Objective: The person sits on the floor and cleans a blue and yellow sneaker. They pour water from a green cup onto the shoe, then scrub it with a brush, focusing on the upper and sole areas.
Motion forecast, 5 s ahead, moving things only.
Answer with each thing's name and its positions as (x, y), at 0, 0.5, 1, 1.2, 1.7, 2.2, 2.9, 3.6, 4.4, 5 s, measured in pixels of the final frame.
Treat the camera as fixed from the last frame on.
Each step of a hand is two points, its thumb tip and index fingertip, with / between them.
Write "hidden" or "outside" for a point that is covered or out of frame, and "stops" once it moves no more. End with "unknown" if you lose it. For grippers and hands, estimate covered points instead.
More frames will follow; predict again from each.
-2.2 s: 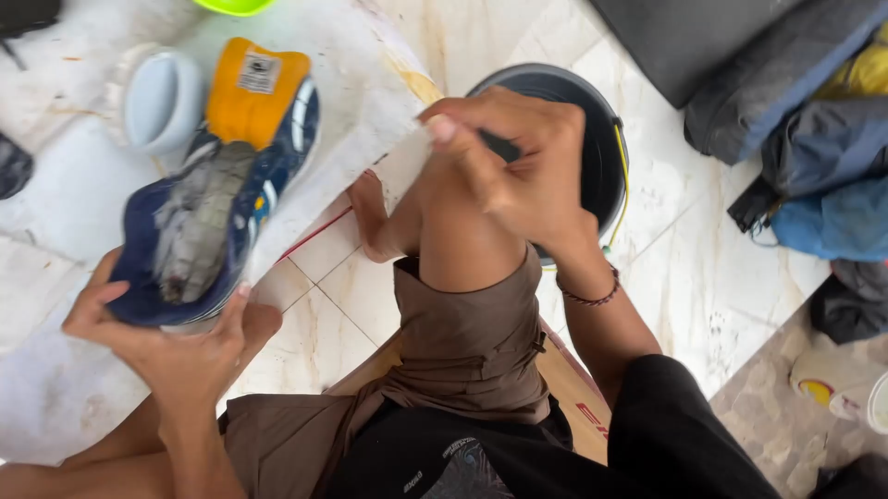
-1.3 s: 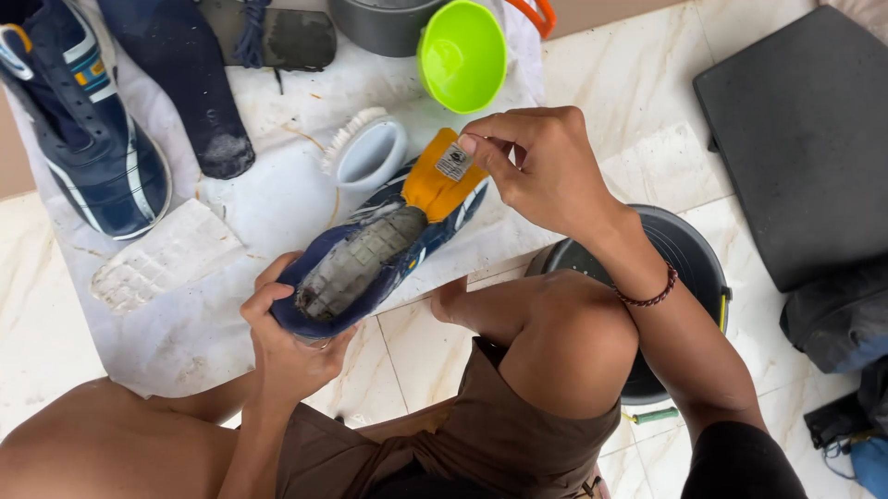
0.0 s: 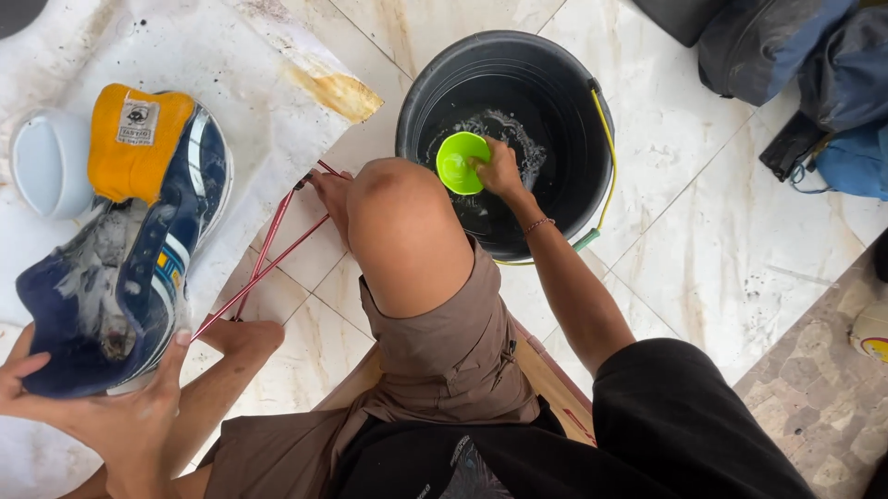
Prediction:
blue sneaker with yellow tongue: (132, 247) (154, 244) (129, 257) (117, 266) (115, 256) (126, 255) (91, 290) (146, 262) (113, 235) (5, 300)
green plastic cup: (463, 162) (464, 167) (481, 149) (463, 126) (193, 110) (35, 180) outside outside (87, 34) outside
left hand: (183, 332)/(46, 355) (202, 326)/(74, 351) (174, 350)/(34, 370) (147, 359)/(38, 349) (79, 337)/(87, 335) (130, 312)/(154, 288) (144, 312)/(179, 370) (137, 304)/(87, 253) (91, 332)/(34, 278) outside
right hand: (471, 158)/(475, 147) (481, 174)/(482, 152) (514, 154)/(493, 130) (506, 130)/(467, 102) (214, 88)/(205, 89) (26, 119)/outside (35, 170)/outside outside outside outside

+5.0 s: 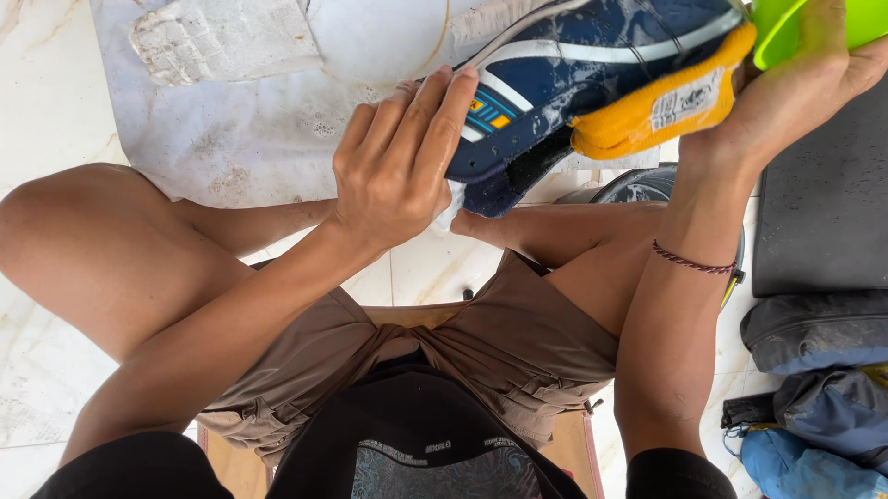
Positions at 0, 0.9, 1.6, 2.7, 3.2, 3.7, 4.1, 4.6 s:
blue sneaker with yellow tongue: (583, 90) (571, 92) (520, 66) hidden hidden (371, 43) (431, 55) (429, 101)
green plastic cup: (812, 28) (824, 34) outside (591, 240) (568, 236) (593, 240) (667, 243) (711, 111)
left hand: (426, 112)/(468, 74) (497, 125)/(523, 121) (381, 103)/(455, 9) unknown
right hand: (826, 1)/outside (829, 34)/(871, 14) outside (609, 247)/(610, 244) (583, 236)/(596, 234) (606, 246)/(618, 236) (686, 243)/(677, 243) (747, 102)/(770, 121)

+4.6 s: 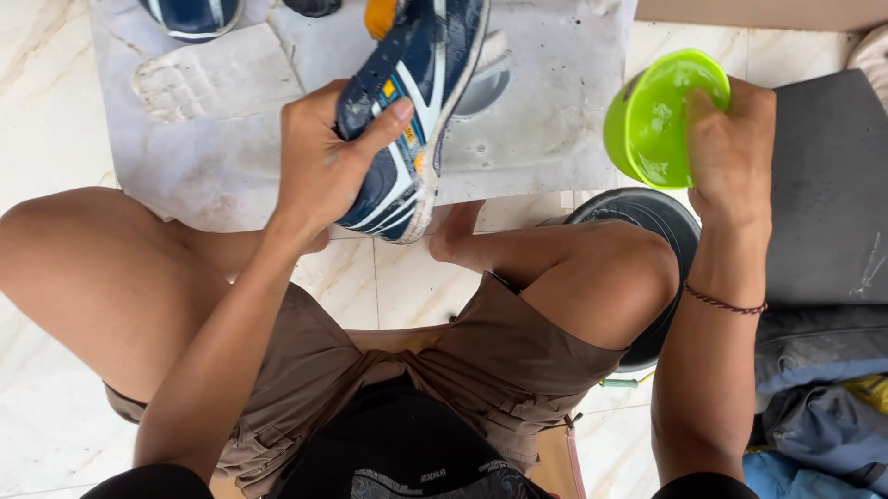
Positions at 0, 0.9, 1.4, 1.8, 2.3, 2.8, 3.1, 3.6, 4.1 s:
blue sneaker with yellow tongue: (413, 111) (378, 99) (387, 97) (378, 97) (360, 128) (377, 140) (372, 119) (371, 107) (367, 92)
green plastic cup: (666, 119) outside (466, 13) (441, 42) (404, 83) (374, 65) (400, 48) (423, 41) (454, 30)
left hand: (405, 106)/(369, 141) (378, 107)/(362, 141) (378, 105)/(372, 135) (369, 102)/(367, 136) (361, 99)/(347, 146) (356, 97)/(371, 115) (362, 101)/(366, 136) (398, 151)/(384, 140) (386, 132)/(371, 147)
right hand: (696, 111)/(717, 125) outside unknown

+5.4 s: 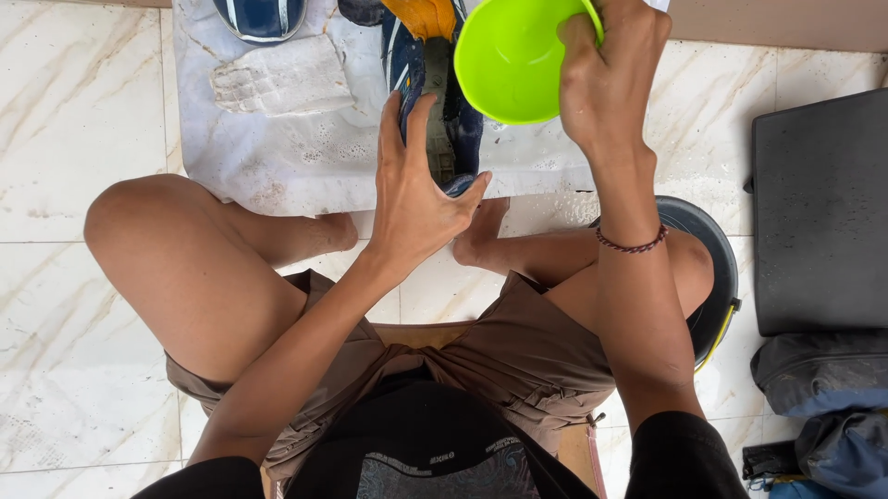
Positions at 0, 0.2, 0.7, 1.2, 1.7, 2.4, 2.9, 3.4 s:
blue sneaker with yellow tongue: (437, 76) (449, 75) (504, 113) (424, 138) (411, 142) (469, 86) (442, 90) (422, 93)
green plastic cup: (524, 58) (601, 79) (694, 275) (597, 271) (590, 269) (686, 235) (623, 118) (511, 39)
left hand: (486, 179)/(436, 98) (489, 179)/(442, 96) (506, 168)/(480, 102) (422, 159)/(369, 137) (417, 171)/(361, 152) (451, 172)/(433, 116) (418, 170)/(390, 131) (371, 179)/(382, 117)
right hand: (583, 35)/(601, 37) (644, 65)/(648, 49) (704, 281)/(705, 282) (617, 281)/(615, 275) (611, 278)/(607, 281) (714, 244)/(708, 246) (652, 116)/(683, 112) (541, 28)/(559, 19)

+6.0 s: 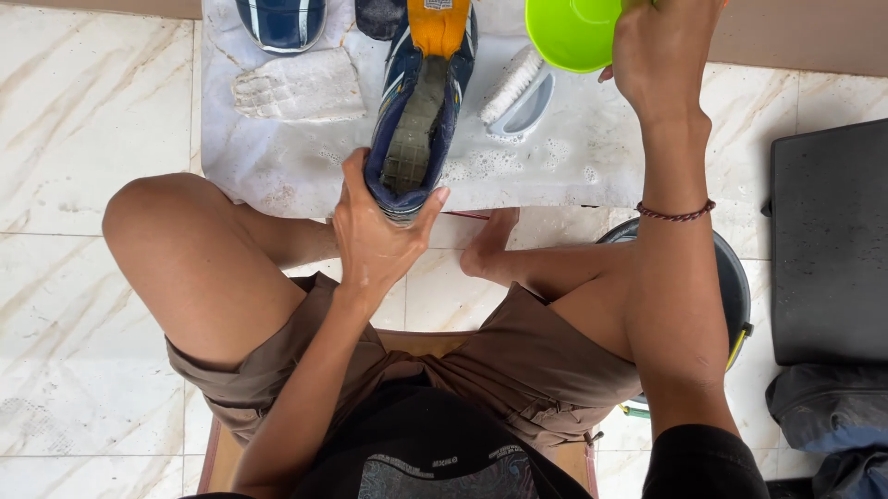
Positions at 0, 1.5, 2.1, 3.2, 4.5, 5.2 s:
blue sneaker with yellow tongue: (423, 97) (423, 71) (510, 92) (562, 239) (417, 113) (416, 104)
left hand: (437, 186)/(368, 152) (375, 136)/(348, 28) (413, 135)/(368, 94) (435, 201)/(410, 168) (404, 128)/(373, 84) (455, 141)/(452, 112)
right hand: (666, 19)/outside (478, 99)/(441, 75) (475, 152)/(435, 142) (451, 181)/(435, 169) (531, 103)/(547, 123) (531, 101)/(539, 94)

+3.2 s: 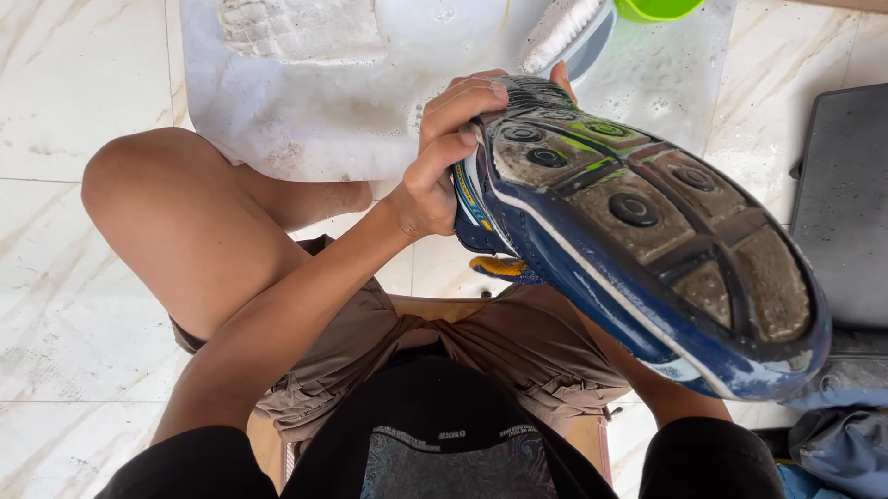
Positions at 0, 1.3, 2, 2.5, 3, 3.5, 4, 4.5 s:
blue sneaker with yellow tongue: (631, 229) (464, 65) (475, 59) (481, 51) (471, 45) (481, 66) (488, 12) (495, 9)
pale blue scrub brush: (572, 39) (572, 39) (569, 56) (586, 33) (589, 19) (605, 85) (554, 50) (518, 127)
left hand: (497, 186)/(472, 146) (447, 83)/(411, 25) (518, 108)/(519, 71) (495, 128)/(485, 95) (521, 167)/(487, 167) (448, 103)/(423, 144) (453, 62)/(444, 118) (455, 66)/(445, 120)
right hand: (493, 147)/(472, 130) (597, 55)/(609, 79) (602, 54)/(614, 45) (630, 46)/(621, 3) (613, 27)/(617, 19) (629, 15)/(651, 70) (531, 37)/(567, 57) (484, 113)/(512, 139)

